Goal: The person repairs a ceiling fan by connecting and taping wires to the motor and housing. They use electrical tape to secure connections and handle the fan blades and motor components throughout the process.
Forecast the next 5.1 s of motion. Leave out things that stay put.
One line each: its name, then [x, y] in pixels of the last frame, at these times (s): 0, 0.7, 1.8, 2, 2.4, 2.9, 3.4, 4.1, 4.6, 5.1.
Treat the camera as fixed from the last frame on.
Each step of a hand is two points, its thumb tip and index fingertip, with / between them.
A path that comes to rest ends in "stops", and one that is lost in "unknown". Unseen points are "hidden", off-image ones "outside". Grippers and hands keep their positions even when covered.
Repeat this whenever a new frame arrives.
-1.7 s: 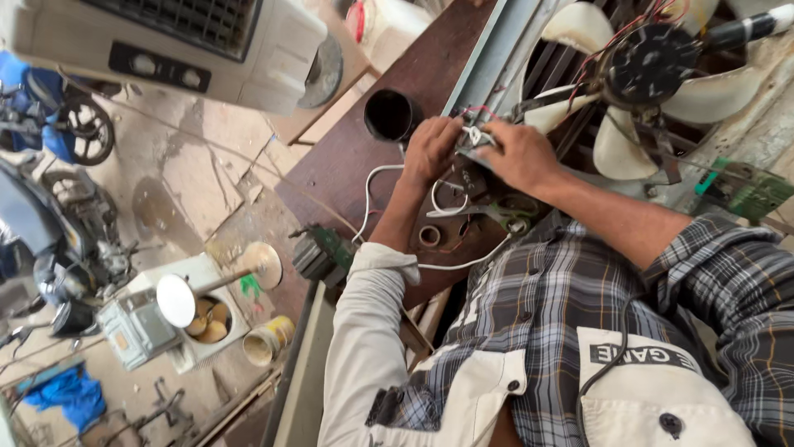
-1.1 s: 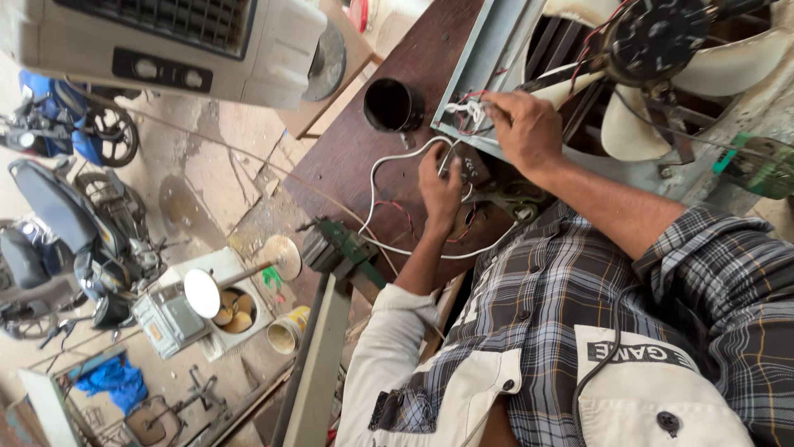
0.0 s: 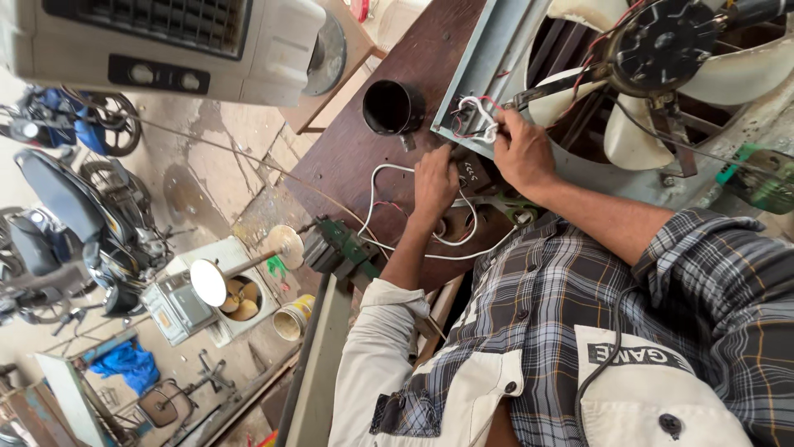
left hand: [452, 165]/[450, 148] [423, 174]/[432, 152] [458, 152]/[459, 144] [459, 150]/[458, 145] [458, 154]/[459, 155] [450, 137]/[446, 126] [466, 135]/[474, 115] [469, 130]/[461, 115] [462, 126]/[450, 131] [468, 136]/[464, 143]
right hand: [499, 133]/[499, 118] [486, 146]/[484, 113] [478, 132]/[478, 122] [482, 123]/[482, 121] [483, 123]/[484, 120] [490, 124]/[490, 118] [493, 133]/[488, 116] [483, 139]/[482, 131] [484, 126]/[476, 120] [473, 119]/[469, 111]

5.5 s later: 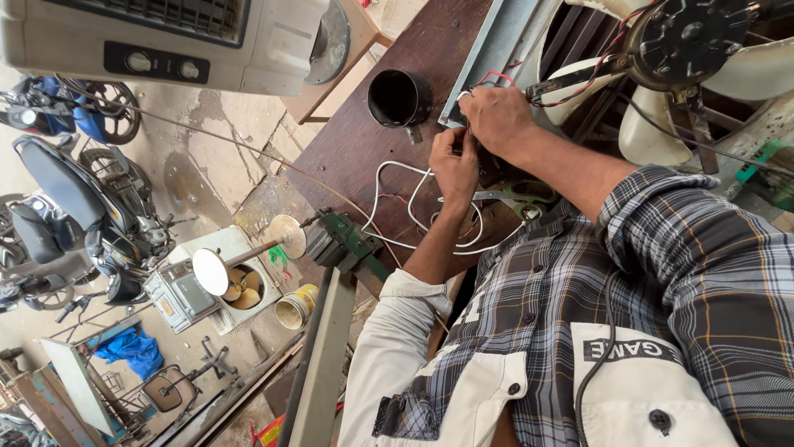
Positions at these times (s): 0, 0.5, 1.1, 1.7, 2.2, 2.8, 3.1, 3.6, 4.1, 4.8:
black smartphone: hidden hidden hidden hidden [587, 199] [528, 157] [552, 160] [510, 214] [525, 260] hidden
left hand: [470, 131]/[466, 130] [474, 130]/[470, 132] [489, 151]/[479, 135] [607, 345]/[634, 348] [468, 212]/[528, 199] [467, 227]/[507, 181] [498, 223]/[516, 173] [446, 192]/[536, 194] [503, 250]/[534, 233] [588, 286]/[579, 269]
right hand: [470, 112]/[472, 109] [475, 102]/[469, 96] [485, 115]/[477, 100] [482, 152]/[472, 147] [612, 193]/[569, 167] [520, 212]/[536, 155] [566, 220]/[567, 163] [589, 235]/[566, 198] [780, 370]/[778, 250] outside

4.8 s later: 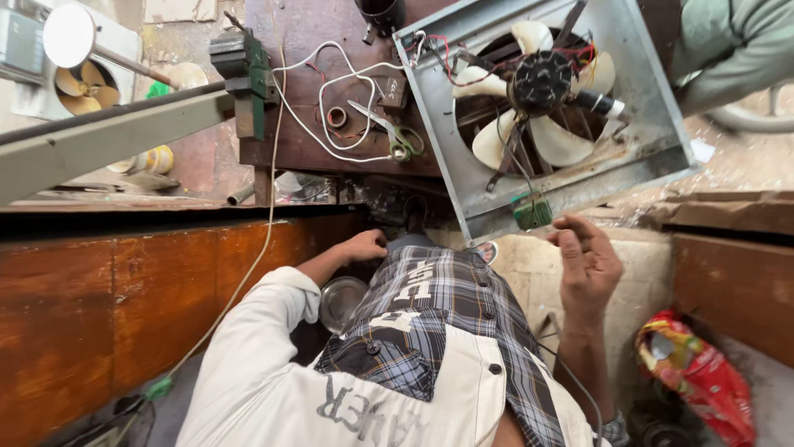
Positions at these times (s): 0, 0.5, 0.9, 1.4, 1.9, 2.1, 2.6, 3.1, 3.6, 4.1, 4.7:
exhaust fan in square metal housing: [541, 93] [541, 93] [541, 93] [539, 70] [543, 77] [544, 79] [547, 78] [549, 80] [540, 81] stops
white power cord: [330, 45] [330, 45] [330, 45] [316, 33] [320, 41] [321, 40] [320, 42] [325, 38] [322, 42] [324, 39] [328, 39]
left hand: [388, 253]/[388, 242] [403, 217]/[404, 216] [372, 90]/[371, 84] [393, 28]/[391, 19] [395, 36]/[393, 18] [396, 45]/[390, 23] [406, 46]/[394, 25] [404, 52]/[395, 32] [402, 38]/[391, 27] [393, 29]/[390, 21] [381, 34]/[379, 25]
right hand: [567, 232]/[570, 216] [518, 208]/[518, 193] [464, 151]/[468, 141] [408, 14]/[405, 3] [412, 14]/[420, 13] [416, 15]/[425, 13] [419, 15]/[428, 7] [422, 17]/[430, 14] [438, 14]/[441, 8] [403, 35]/[404, 27] [416, 19]/[421, 21]

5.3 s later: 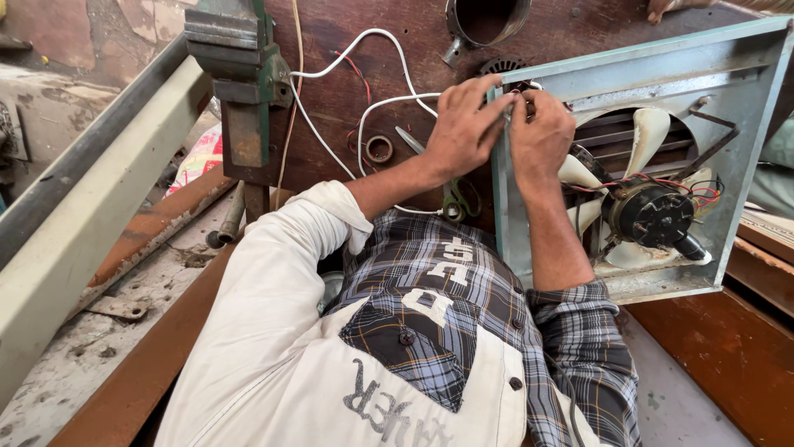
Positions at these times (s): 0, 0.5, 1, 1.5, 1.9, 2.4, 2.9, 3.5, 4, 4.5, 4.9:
exhaust fan in square metal housing: [639, 184] [637, 190] [637, 191] [654, 199] [654, 200] [657, 215] [656, 207] [646, 201] [651, 205] stops
roll of black electrical tape: [380, 149] [380, 149] [380, 149] [380, 149] [380, 149] [380, 149] [380, 149] [380, 149] [432, 166] [498, 188] [509, 206]
left hand: [501, 123]/[511, 94] [459, 128]/[466, 107] [461, 126]/[468, 107] [459, 123]/[465, 106] [554, 175]/[579, 159] [576, 151]/[591, 148] [602, 154]/[611, 148] [446, 97]/[447, 77] [387, 154]/[376, 106] [520, 171]/[518, 179] [528, 208]/[534, 199]
right hand: [519, 95]/[525, 95] [516, 99]/[513, 85] [515, 111]/[519, 101] [515, 148]/[533, 114] [596, 196]/[601, 180] [616, 181]/[629, 171] [617, 169]/[624, 170] [560, 244]/[567, 238] [502, 226]/[507, 215] [504, 226]/[547, 191] [514, 232]/[550, 206]

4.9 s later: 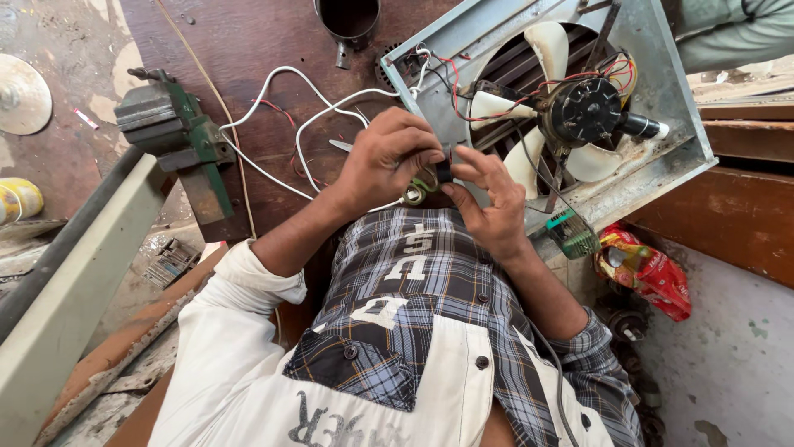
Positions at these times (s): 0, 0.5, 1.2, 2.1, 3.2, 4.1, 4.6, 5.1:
roll of black electrical tape: [443, 168] [458, 171] [470, 175] hidden [570, 187] [714, 166] [714, 174] [724, 176]
thin black wire: [528, 155] [528, 155] [528, 155] [533, 154] [497, 160] [571, 131] stops
left hand: [436, 157]/[434, 147] [433, 154]/[440, 158] [471, 175]/[467, 155] [440, 125]/[463, 88] [439, 132]/[453, 116] [450, 106]/[464, 60] [432, 104]/[451, 36] [392, 97]/[391, 55]
right hand: [444, 186]/[460, 148] [467, 175]/[474, 150] [473, 189]/[485, 156] [508, 186]/[508, 170] [530, 208]/[539, 203] [669, 172]/[664, 177] [667, 170]/[667, 180] [684, 175]/[682, 181]

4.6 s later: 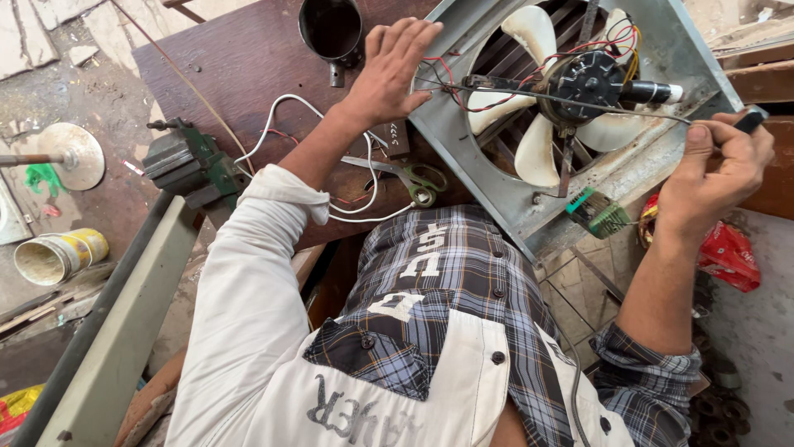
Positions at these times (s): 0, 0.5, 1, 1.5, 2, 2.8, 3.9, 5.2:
roll of black electrical tape: [748, 122] [764, 121] [769, 125] [775, 129] [780, 134] [728, 137] [514, 61] [469, 108]
thin black wire: [571, 102] [579, 97] [579, 100] [587, 101] [590, 102] [579, 104] [624, 108] [609, 92]
left hand: [429, 97]/[434, 26] [387, 98]/[377, 57] [398, 93]/[393, 52] [420, 93]/[429, 51] [446, 86]/[451, 73] [455, 99]/[459, 76] [462, 92]/[464, 76] [465, 98]/[475, 82]
right hand: [692, 125]/[695, 136] [716, 127]/[716, 134] [738, 133]/[729, 137] [745, 132]/[731, 138] [735, 134]/[733, 139] [691, 139]/[690, 144] [477, 91]/[485, 83] [472, 116]/[491, 97]

